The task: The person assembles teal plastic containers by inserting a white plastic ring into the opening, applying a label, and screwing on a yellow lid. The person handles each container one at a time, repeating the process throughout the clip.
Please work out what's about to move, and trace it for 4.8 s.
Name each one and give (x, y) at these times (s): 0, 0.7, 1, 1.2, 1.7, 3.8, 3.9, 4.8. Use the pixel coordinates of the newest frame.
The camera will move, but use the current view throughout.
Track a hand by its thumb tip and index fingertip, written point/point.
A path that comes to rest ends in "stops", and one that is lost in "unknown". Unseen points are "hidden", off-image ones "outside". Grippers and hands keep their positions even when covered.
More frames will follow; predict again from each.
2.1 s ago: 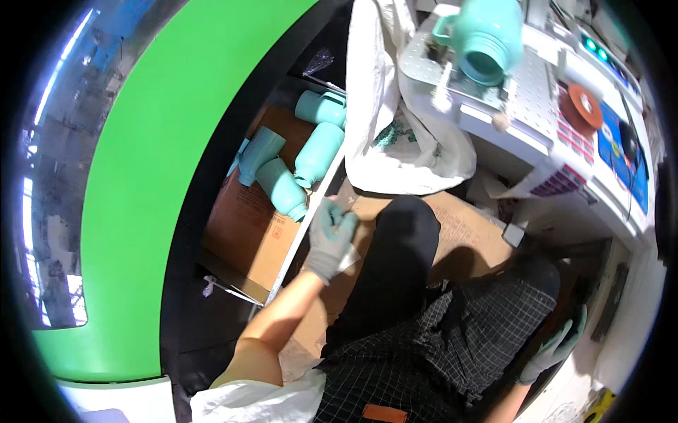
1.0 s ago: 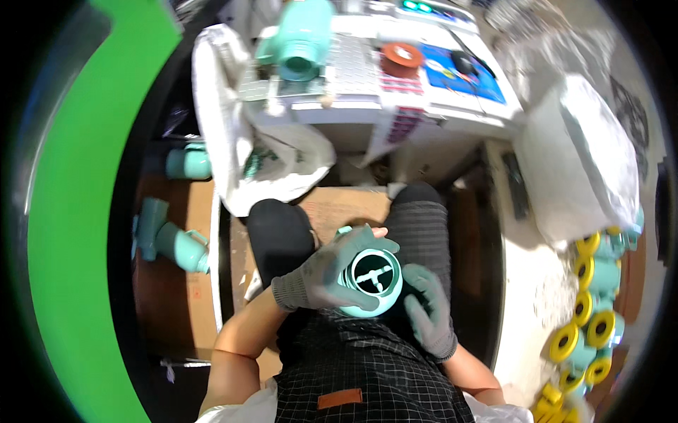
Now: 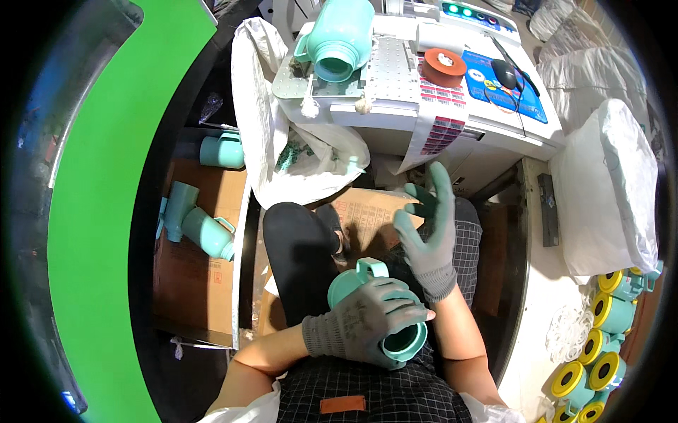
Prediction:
teal plastic container: (373, 309) (407, 306) (418, 310) (424, 299) (395, 287) (490, 261) (488, 257) (473, 258)
white plastic ring: hidden hidden (537, 299) (485, 273) (397, 290) hidden hidden hidden
left hand: (403, 361)/(430, 314) (393, 315)/(428, 282) (404, 317)/(440, 279) (414, 319)/(448, 276) (394, 318)/(389, 296) (410, 132)/(393, 103) (412, 125)/(395, 95) (426, 198)/(428, 197)
right hand: (405, 214)/(434, 172) (542, 313)/(548, 312) (539, 306)/(544, 302) (478, 292)/(481, 285) (383, 327)/(398, 299) (479, 323)/(511, 307) (478, 322)/(512, 304) (445, 323)/(499, 301)

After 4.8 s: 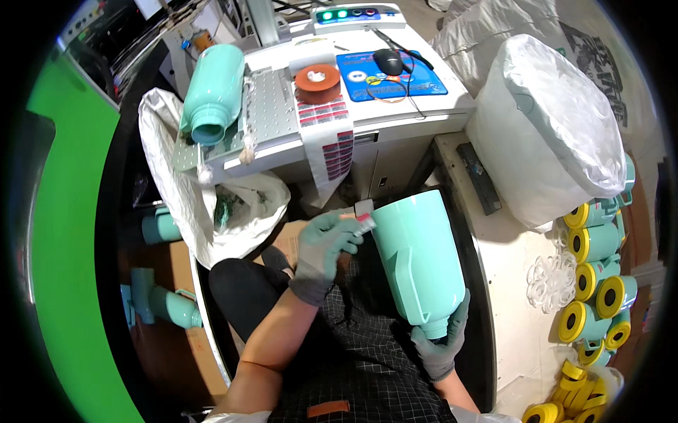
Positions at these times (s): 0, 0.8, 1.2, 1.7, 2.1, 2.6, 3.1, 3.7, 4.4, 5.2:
teal plastic container: (420, 262) (433, 249) (381, 137) (202, 95) (225, 79) (207, 94) stops
teal plastic container: (213, 93) (213, 93) (176, 153) (276, 335) (281, 331) (335, 335) (371, 330) (334, 315) (379, 310) (421, 347)
yellow lid: hidden hidden hidden hidden hidden hidden (573, 363) (437, 295) (464, 289) (463, 287)
yellow lid: hidden hidden hidden hidden hidden hidden (576, 374) (568, 336) stops
red and white label: (366, 223) (425, 214) (350, 96) hidden hidden hidden hidden hidden hidden hidden
left hand: (349, 220)/(352, 219) (260, 173)/(237, 152) (225, 214)/(186, 180) (309, 329)/(283, 286) (312, 337)/(295, 287) (285, 297)/(277, 251) (297, 274)/(292, 237) (222, 265)/(224, 242) (275, 288)/(291, 274) (292, 329)/(284, 302)
right hand: (414, 330)/(464, 294) (442, 313)/(486, 280) (407, 219)/(457, 167) (220, 146)/(197, 122) (222, 132)/(210, 114) (504, 297)/(526, 289) (576, 353)/(576, 366) (444, 287)/(453, 274) (434, 300)/(455, 265) (455, 291)/(436, 284)

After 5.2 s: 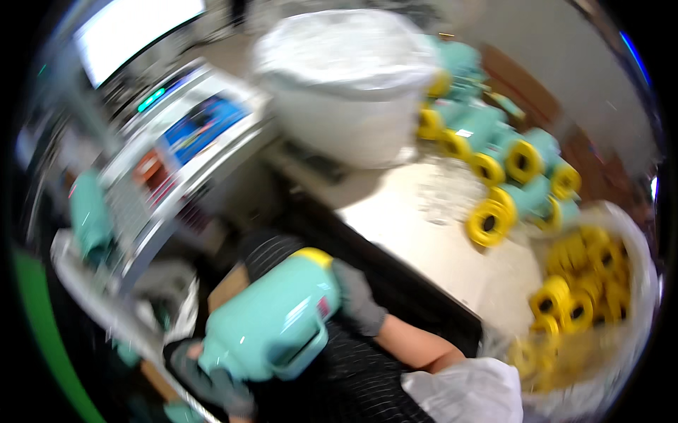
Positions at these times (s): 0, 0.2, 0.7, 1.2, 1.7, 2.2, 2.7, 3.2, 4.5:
teal plastic container: (272, 320) (323, 309) (558, 80) hidden hidden hidden hidden hidden hidden
teal plastic container: (121, 351) (121, 351) (121, 351) (121, 351) (124, 361) (125, 377) (217, 364) (237, 342) (181, 373)
yellow lid: (314, 257) (369, 253) (547, 82) hidden hidden hidden hidden hidden hidden
left hand: (214, 362)/(200, 344) (262, 357)/(205, 315) (289, 332)/(261, 303) (188, 387)/(185, 390) (129, 340)/(129, 350) (139, 382)/(136, 389) (264, 381)/(209, 346) (302, 346)/(259, 316) (268, 381)/(223, 347)
right hand: (334, 264)/(318, 269) (373, 269)/(359, 259) (518, 123)/(503, 109) (247, 356)/(237, 356) (253, 342)/(250, 341) (244, 336)/(241, 337) (267, 305)/(261, 328) (295, 347)/(275, 337) (171, 284)/(170, 260)

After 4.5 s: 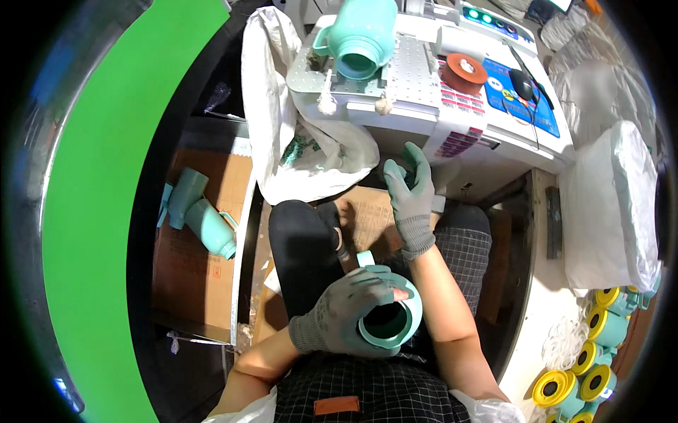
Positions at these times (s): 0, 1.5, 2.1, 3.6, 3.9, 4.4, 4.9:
teal plastic container: (386, 309) (486, 335) (497, 308) (533, 276) (531, 269) (530, 269) (522, 273)
left hand: (395, 345)/(404, 291) (419, 304)/(418, 291) (428, 290)/(446, 268) (471, 135)/(471, 118) (473, 128)/(472, 115) (474, 126)/(472, 118) (486, 222)/(486, 218)
right hand: (383, 172)/(399, 152) (418, 309)/(434, 286) (413, 312)/(429, 290) (492, 337)/(530, 319) (481, 330)/(523, 313) (477, 327)/(525, 313) (464, 330)/(510, 323)

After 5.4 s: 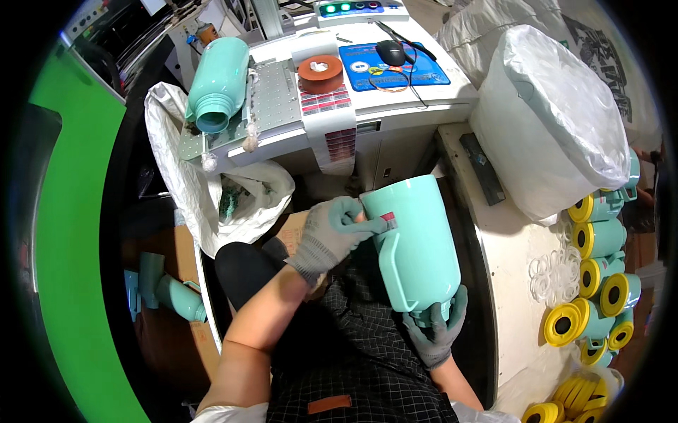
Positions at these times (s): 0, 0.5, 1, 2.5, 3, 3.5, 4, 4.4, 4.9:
teal plastic container: (218, 84) (199, 83) (229, 323) (282, 277) (328, 280) (338, 300) (405, 302) (631, 224) hidden
teal plastic container: (413, 245) (388, 179) (216, 91) (167, 130) stops
yellow lid: (563, 325) (563, 325) hidden (565, 313) (419, 283) (429, 277) (465, 260) (604, 233) hidden
red and white label: hidden hidden hidden (308, 288) (342, 260) (372, 282) (573, 250) (617, 233) hidden
red and white label: (388, 221) (367, 134) hidden hidden hidden hidden hidden hidden hidden
left hand: (370, 227)/(350, 224) (220, 135)/(229, 108) (285, 315)/(251, 273) (209, 255)/(214, 240) (262, 279)/(275, 268) (239, 289)/(254, 276) (312, 352)/(296, 297) (349, 306)/(354, 260) (254, 301)/(231, 281)
right hand: (408, 317)/(434, 299) (411, 265)/(456, 226) (257, 136)/(220, 115) (540, 313)/(559, 301) (403, 308)/(426, 265) (425, 300)/(429, 264) (472, 269)/(455, 257) (610, 252)/(610, 235) (593, 240)/(592, 224)

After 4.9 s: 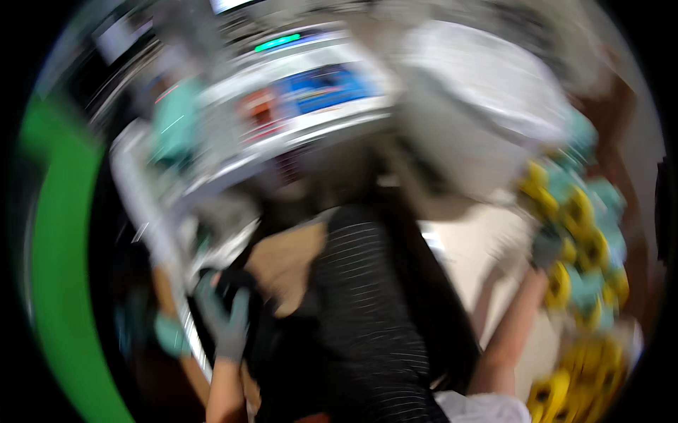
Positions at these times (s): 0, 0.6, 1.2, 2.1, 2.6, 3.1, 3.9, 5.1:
teal plastic container: hidden hidden hidden (158, 323) (262, 318) (245, 308) (282, 316) (261, 337)
white plastic ring: hidden hidden hidden hidden hidden hidden (446, 267) (280, 313)
left hand: (243, 294)/(223, 275) (191, 322)/(175, 318) (175, 322)/(166, 323) (189, 354)/(171, 337) (322, 343)/(299, 295) (298, 325)/(277, 274) (286, 324)/(276, 274) (294, 328)/(287, 310)
right hand: (572, 236)/(569, 220) (295, 311)/(293, 304) (272, 301)/(270, 297) (238, 329)/(231, 300) (327, 330)/(320, 315) (335, 322)/(341, 309) (449, 261)/(454, 256) (295, 341)/(284, 313)

